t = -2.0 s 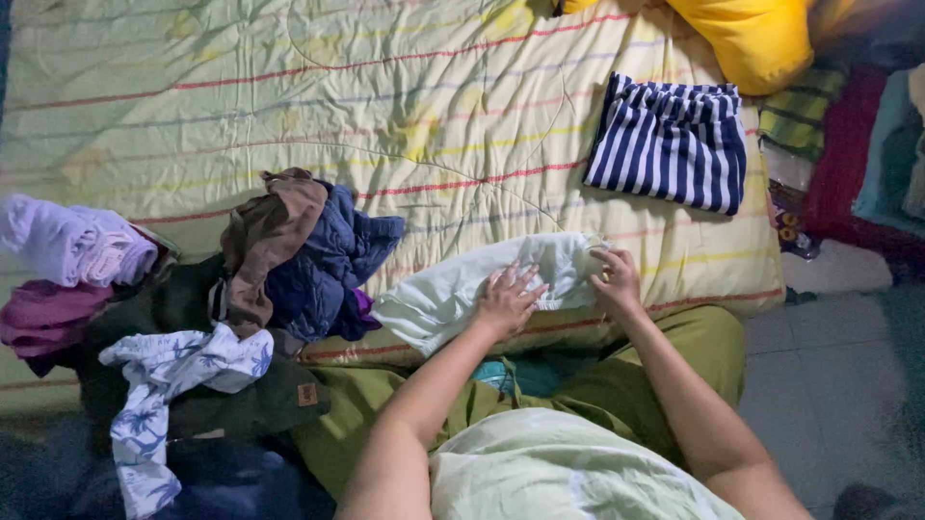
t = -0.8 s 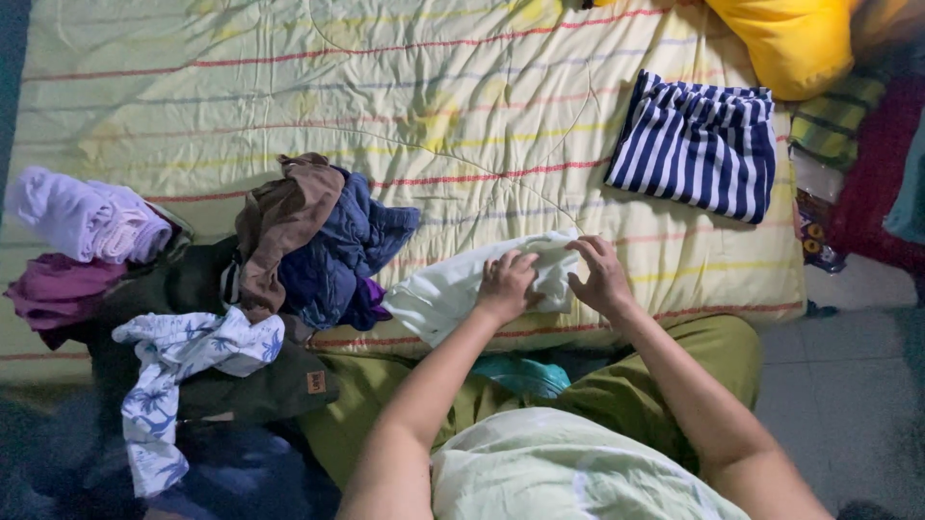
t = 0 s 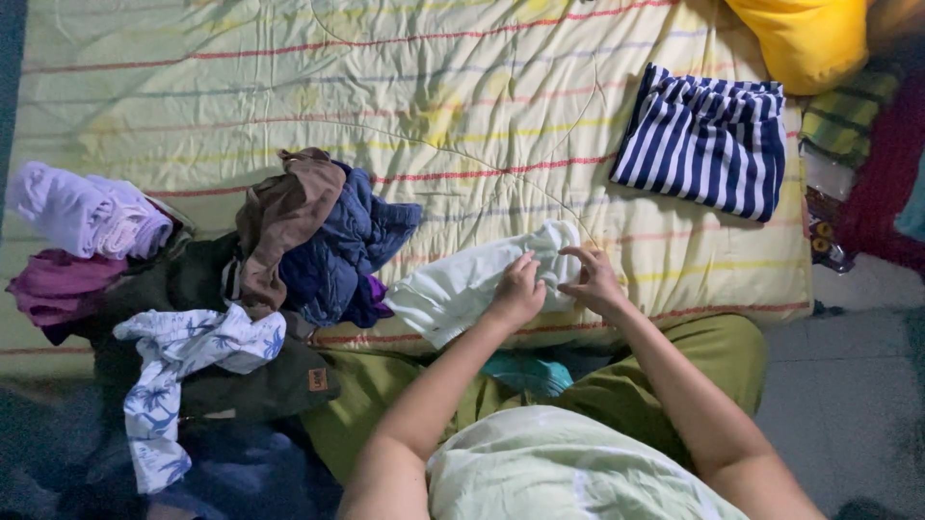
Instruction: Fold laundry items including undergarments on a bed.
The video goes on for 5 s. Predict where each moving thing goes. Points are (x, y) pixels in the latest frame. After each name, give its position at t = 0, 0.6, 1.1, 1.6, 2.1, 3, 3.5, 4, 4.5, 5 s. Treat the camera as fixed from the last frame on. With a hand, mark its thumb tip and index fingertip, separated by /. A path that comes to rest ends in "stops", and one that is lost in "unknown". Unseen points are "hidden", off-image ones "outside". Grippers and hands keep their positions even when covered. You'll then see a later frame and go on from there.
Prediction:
white underwear: (484, 282) (481, 279) (462, 278) (457, 279) (482, 278) (467, 275) (499, 268) (485, 284) (480, 290) (481, 291)
left hand: (542, 280)/(537, 262) (539, 262)/(529, 263) (513, 248)/(520, 254) (490, 239)/(509, 244) (507, 301)/(485, 248) (495, 289)/(480, 265) (507, 258)/(485, 250) (469, 240)/(481, 241) (471, 276)/(469, 241) (468, 288)/(459, 265)
right hand: (557, 290)/(560, 253) (543, 301)/(542, 256) (515, 311)/(493, 265) (510, 304)/(502, 250) (499, 307)/(498, 248) (502, 297)/(526, 250) (527, 283)/(535, 250) (513, 310)/(497, 279) (511, 337)/(481, 301) (500, 321)/(515, 278)

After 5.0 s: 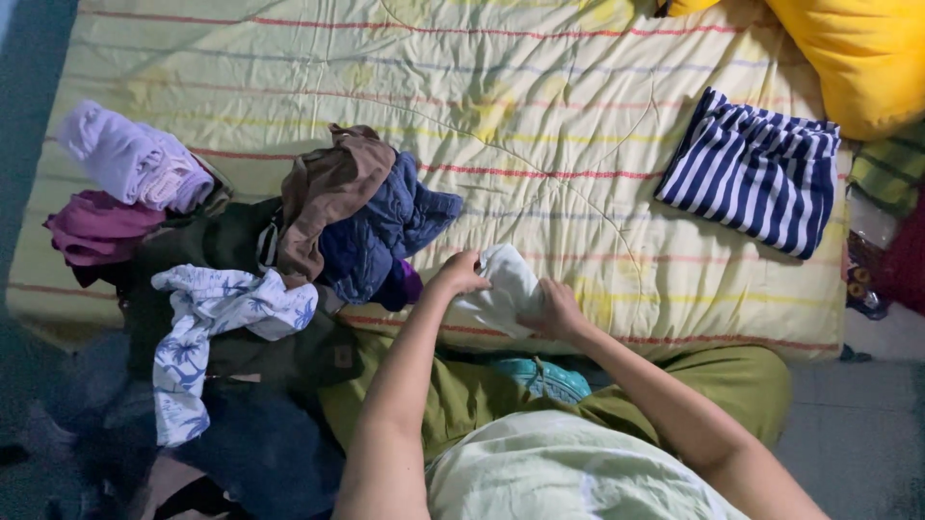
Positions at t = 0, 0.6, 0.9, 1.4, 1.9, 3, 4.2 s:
white underwear: (502, 290) (513, 266) (510, 289) (520, 298) (527, 292) (635, 276) (698, 276)
left hand: (489, 286)/(483, 262) (480, 252)/(490, 255) (492, 260)/(494, 258) (500, 299)/(509, 278) (508, 311)/(516, 266) (597, 279)/(594, 264) (498, 257)/(493, 256)
right hand: (518, 322)/(538, 282) (545, 283)/(546, 265) (545, 307)/(528, 290) (536, 306)/(541, 265) (537, 304)/(537, 274) (652, 299)/(642, 267) (574, 270)/(571, 263)

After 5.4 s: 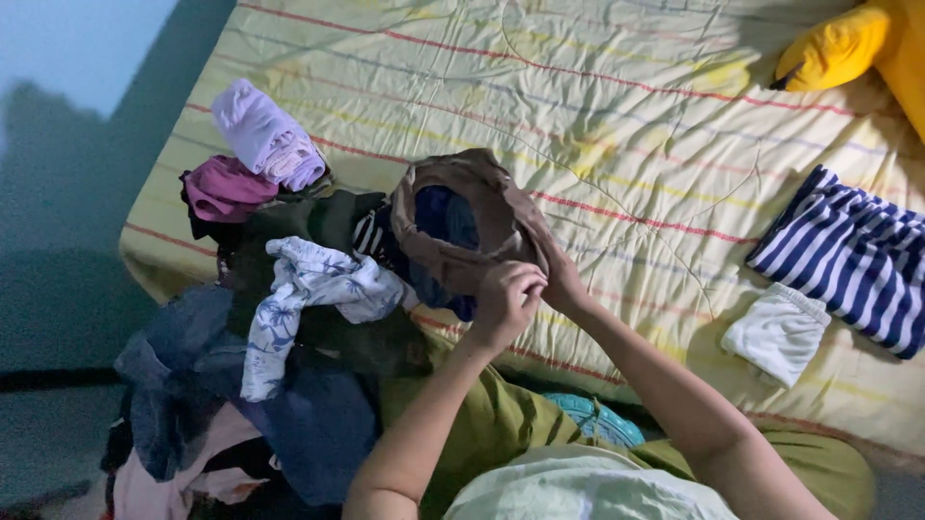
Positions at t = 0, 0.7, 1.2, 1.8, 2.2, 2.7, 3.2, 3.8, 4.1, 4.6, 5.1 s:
brown underwear: (484, 217) (492, 232) (497, 266) (530, 307) (533, 318) (540, 324) (554, 296) (597, 334) (616, 328) (598, 322) (614, 314)
left hand: (540, 284)/(538, 281) (506, 289)/(492, 258) (547, 332)/(546, 339) (550, 353)/(536, 358) (527, 313)/(514, 296) (518, 297)/(508, 295) (499, 236)/(501, 236) (594, 349)/(579, 331) (532, 321)/(520, 321) (523, 283)/(498, 229) (479, 267)/(477, 259)
right hand: (526, 270)/(529, 225) (581, 314)/(569, 307) (569, 326)/(557, 294) (587, 317)/(591, 303) (591, 333)/(589, 339) (603, 357)/(610, 329) (608, 340)/(625, 303) (639, 311)/(645, 309) (705, 288)/(699, 292) (670, 331)/(674, 333) (736, 301)/(743, 290)

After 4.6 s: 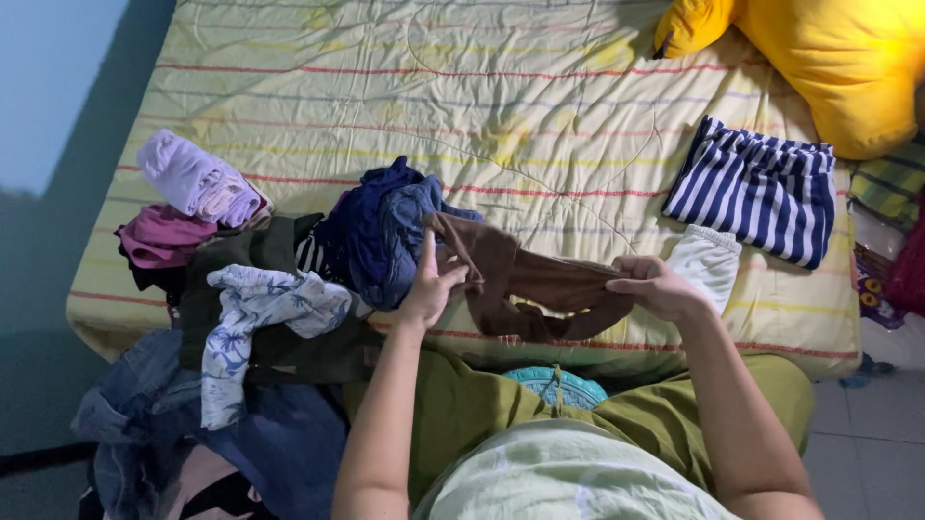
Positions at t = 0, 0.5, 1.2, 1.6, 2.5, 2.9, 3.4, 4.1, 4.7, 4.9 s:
brown underwear: (532, 283) (544, 273) (546, 270) (529, 278) (556, 311) (544, 302) (539, 260) (538, 265) (538, 233) (536, 228)
left hand: (465, 266)/(434, 223) (425, 262)/(421, 255) (415, 240)/(419, 220) (396, 241)/(400, 241) (377, 318)/(382, 335) (438, 263)/(426, 269) (449, 216)/(442, 206) (533, 346)/(533, 338) (510, 224)/(504, 211) (509, 243)/(495, 223)
right hand: (610, 283)/(615, 284) (661, 243)/(665, 231) (652, 262)/(656, 244) (657, 266)/(652, 266) (747, 257)/(752, 270) (659, 243)/(663, 231) (627, 210)/(634, 190) (588, 340)/(588, 334) (574, 219)/(575, 207) (577, 233)/(592, 205)

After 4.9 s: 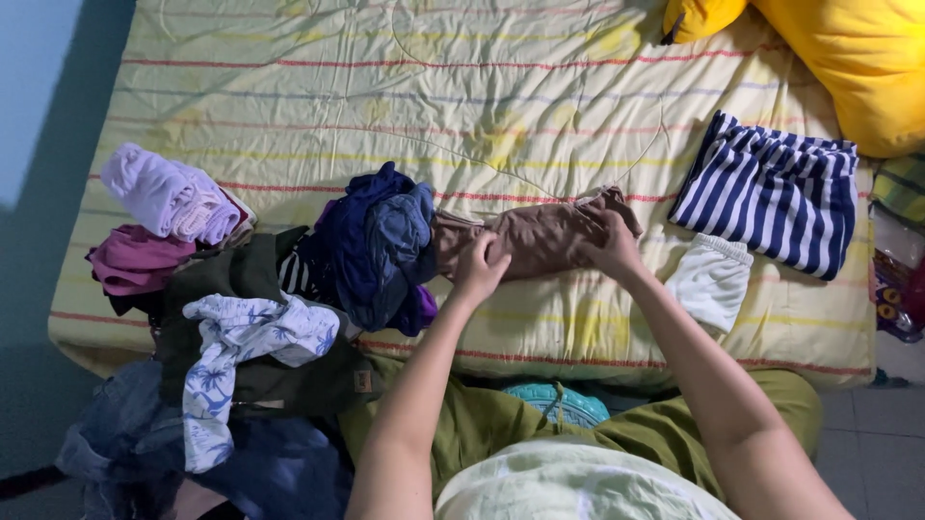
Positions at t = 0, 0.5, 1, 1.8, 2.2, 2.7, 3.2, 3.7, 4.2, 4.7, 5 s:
brown underwear: (538, 240) (534, 238) (535, 245) (560, 272) (554, 287) (582, 273) stops
left hand: (509, 256)/(493, 234) (460, 274)/(460, 269) (448, 282)/(432, 278) (483, 319)/(476, 317) (470, 316)/(457, 318) (501, 337)/(492, 305) (500, 320)/(511, 294) (505, 299)/(487, 284) (512, 297)/(513, 275) (502, 302)/(534, 294) (514, 302)/(525, 276)
right hand: (581, 246)/(598, 215) (619, 235)/(616, 227) (608, 273)/(607, 244) (633, 265)/(637, 231) (587, 276)/(580, 262) (502, 304)/(490, 296) (528, 302)/(522, 273) (544, 316)/(537, 290) (509, 350)/(523, 290) (542, 333)/(523, 300) (563, 305)/(553, 294)

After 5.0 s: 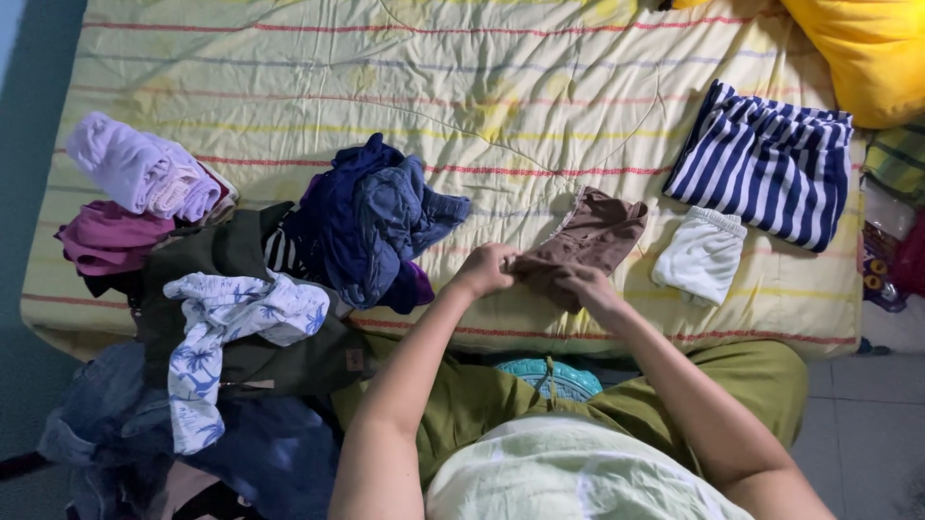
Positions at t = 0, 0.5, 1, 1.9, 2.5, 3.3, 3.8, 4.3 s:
brown underwear: (582, 247) (588, 250) (584, 255) (591, 248) (579, 260) (575, 254) (561, 271) (655, 273)
left hand: (509, 279)/(520, 254) (535, 248)/(535, 238) (536, 253)/(521, 240) (529, 274)/(551, 260) (550, 255)/(537, 240) (539, 233)/(531, 244) (546, 253)/(549, 250) (568, 260)/(572, 268)
right hand: (558, 281)/(547, 271) (571, 287)/(575, 268) (588, 302)/(604, 274) (578, 306)/(566, 271) (599, 273)/(592, 265) (568, 281)/(561, 245) (579, 258)/(570, 247) (678, 258)/(665, 254)

